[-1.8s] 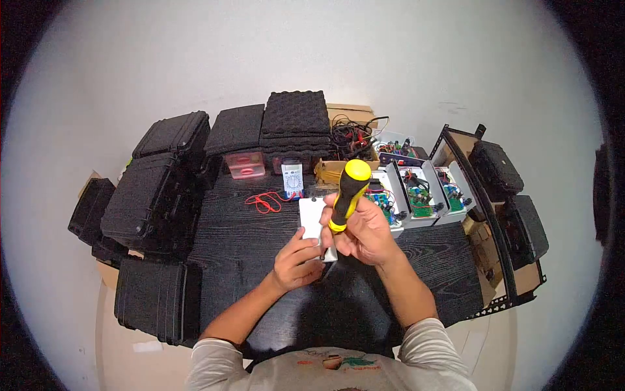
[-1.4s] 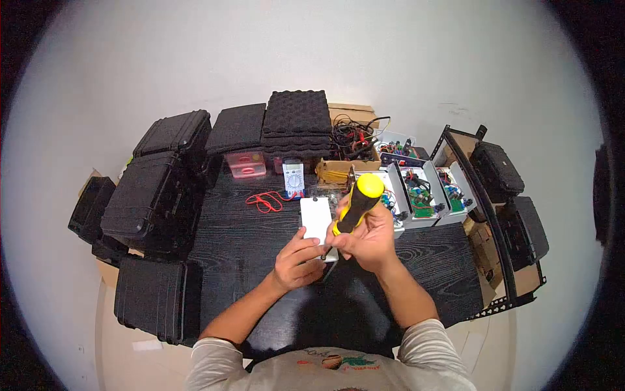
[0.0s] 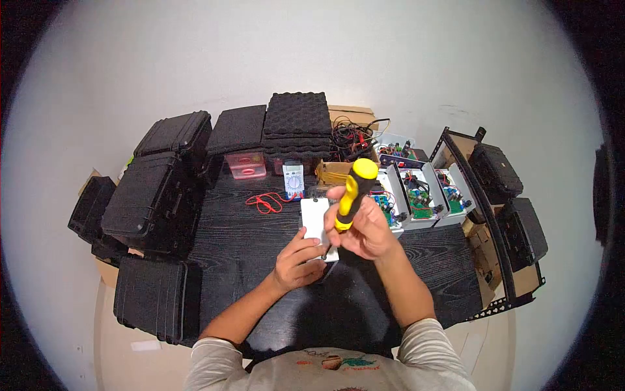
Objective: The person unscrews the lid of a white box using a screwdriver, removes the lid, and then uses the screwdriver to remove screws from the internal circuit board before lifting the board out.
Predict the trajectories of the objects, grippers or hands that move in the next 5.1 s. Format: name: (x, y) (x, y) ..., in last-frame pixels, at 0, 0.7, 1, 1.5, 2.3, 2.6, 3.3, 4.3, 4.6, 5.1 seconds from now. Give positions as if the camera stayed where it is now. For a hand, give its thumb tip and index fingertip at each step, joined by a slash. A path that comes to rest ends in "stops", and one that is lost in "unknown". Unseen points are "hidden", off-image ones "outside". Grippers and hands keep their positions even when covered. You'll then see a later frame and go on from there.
yellow and black screwdriver: (348, 209) (344, 205) (342, 207) (342, 210) (346, 210) (349, 208) (345, 152) (328, 153) stops
left hand: (323, 267)/(322, 263) (322, 268)/(321, 264) (323, 268)/(325, 263) (322, 269)/(326, 263) (322, 271)/(329, 262) (321, 267)/(329, 261) (303, 247)/(306, 224) (289, 190)/(314, 192) (302, 207)/(308, 201) (310, 214)/(310, 204)
right hand: (361, 210)/(329, 193) (355, 213)/(334, 191) (353, 213)/(326, 199) (349, 220)/(326, 200) (355, 216)/(332, 196) (357, 217)/(333, 196) (352, 148)/(344, 134) (324, 157)/(323, 142) (328, 151)/(324, 139) (326, 153)/(319, 141)

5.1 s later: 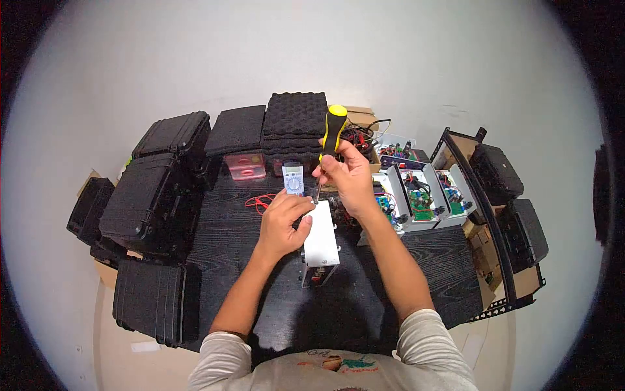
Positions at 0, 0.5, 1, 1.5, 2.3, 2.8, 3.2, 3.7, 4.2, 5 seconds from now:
right hand: (326, 155)/(319, 143) (328, 150)/(324, 133) (332, 142)/(320, 137) (329, 142)/(316, 138) (325, 146)/(317, 143) (328, 141)/(320, 140) (328, 143)/(322, 140) (326, 143)/(320, 139) (328, 145)/(320, 142) (327, 149)/(321, 139)

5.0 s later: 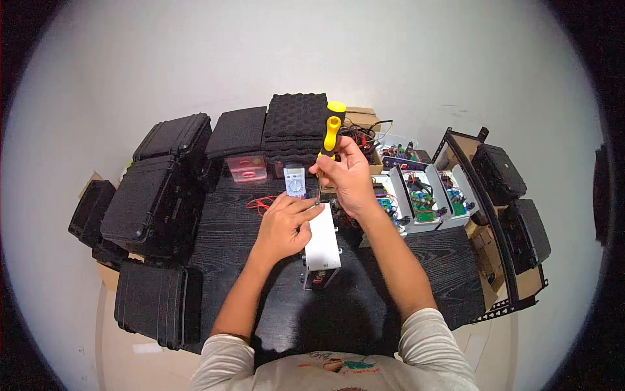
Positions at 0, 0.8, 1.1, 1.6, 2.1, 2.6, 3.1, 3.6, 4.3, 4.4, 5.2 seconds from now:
yellow and black screwdriver: (327, 150) (335, 148) (335, 147) (364, 146) (378, 167) (391, 170) (393, 256) (388, 263) (392, 272) stops
white metal box lid: (321, 237) (321, 236) (321, 236) (322, 236) (321, 238) (319, 236) (319, 236) (320, 239) (282, 255) (282, 260) (296, 273)
white box base with circuit board: (318, 276) (317, 276) (317, 275) (318, 274) (315, 274) (315, 275) (315, 275) (314, 275) (277, 274) (277, 279) (293, 287)
left hand: (305, 225)/(320, 206) (306, 225)/(321, 205) (305, 224)/(322, 205) (306, 225)/(322, 204) (326, 210)/(328, 197) (309, 188)/(312, 188) (313, 180)/(315, 179) (338, 233)/(325, 198) (247, 231)/(259, 213) (240, 241)/(255, 224) (257, 259)/(264, 245)
right hand: (328, 151)/(323, 141) (336, 148)/(325, 138) (338, 146)/(330, 127) (373, 146)/(366, 128) (384, 170)/(388, 145) (397, 169)/(401, 152) (388, 256)/(392, 250) (375, 268)/(385, 249) (300, 286)/(283, 233) (304, 289)/(281, 241) (314, 303)/(288, 259)

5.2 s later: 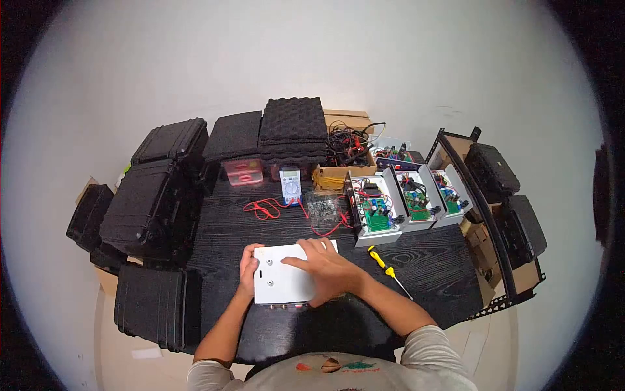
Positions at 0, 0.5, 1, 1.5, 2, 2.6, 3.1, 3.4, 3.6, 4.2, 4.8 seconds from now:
yellow and black screwdriver: (389, 271) (389, 271) (389, 271) (389, 271) (389, 271) (382, 266) (294, 247) (289, 246) (289, 246) (281, 246) (276, 250)
white metal box lid: (294, 273) (295, 274) (454, 237) (461, 246) (460, 243) (454, 247) stops
left hand: (256, 260)/(262, 246) (241, 252)/(254, 244) (263, 254)/(266, 247) (268, 256)/(269, 251) stops
right hand: (313, 302)/(286, 259) (316, 302)/(286, 260) (441, 274)/(466, 234) (450, 263)/(469, 241) (447, 258)/(469, 237) (373, 265)/(378, 254) (294, 251)/(293, 239) (289, 252)/(288, 238) (288, 252)/(289, 238) (280, 256)/(276, 240) (277, 258)/(272, 241)

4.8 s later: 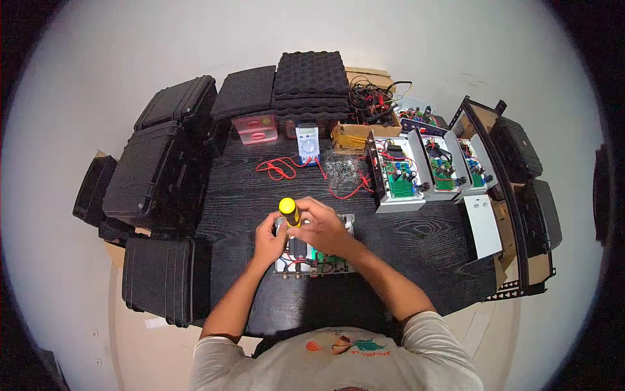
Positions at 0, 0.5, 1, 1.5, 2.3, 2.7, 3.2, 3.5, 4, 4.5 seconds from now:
yellow and black screwdriver: (291, 216) (294, 209) (293, 209) (302, 222) (301, 229) (296, 233) (297, 236) (295, 233) (340, 203) (369, 236)
right hand: (292, 225)/(287, 206) (292, 224)/(289, 200) (294, 221)/(289, 206) (305, 229)/(297, 212) (303, 238)/(297, 219) (299, 247)/(293, 222) (296, 245)/(291, 221) (296, 247)/(290, 227) (343, 210)/(349, 186) (364, 233)/(369, 217)

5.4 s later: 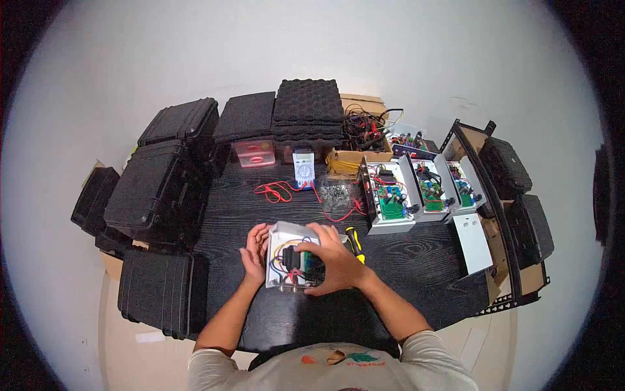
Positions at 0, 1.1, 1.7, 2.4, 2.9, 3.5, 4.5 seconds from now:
white box base with circuit board: (301, 257) (320, 249) stops
left hand: (239, 246)/(264, 224) (306, 269)/(297, 223) (303, 238)/(304, 231) (305, 237)/(305, 234) (306, 239)/(306, 235) (305, 196)/(303, 199) (314, 269)/(309, 258)
right hand: (311, 289)/(299, 249) (314, 278)/(310, 232) stops

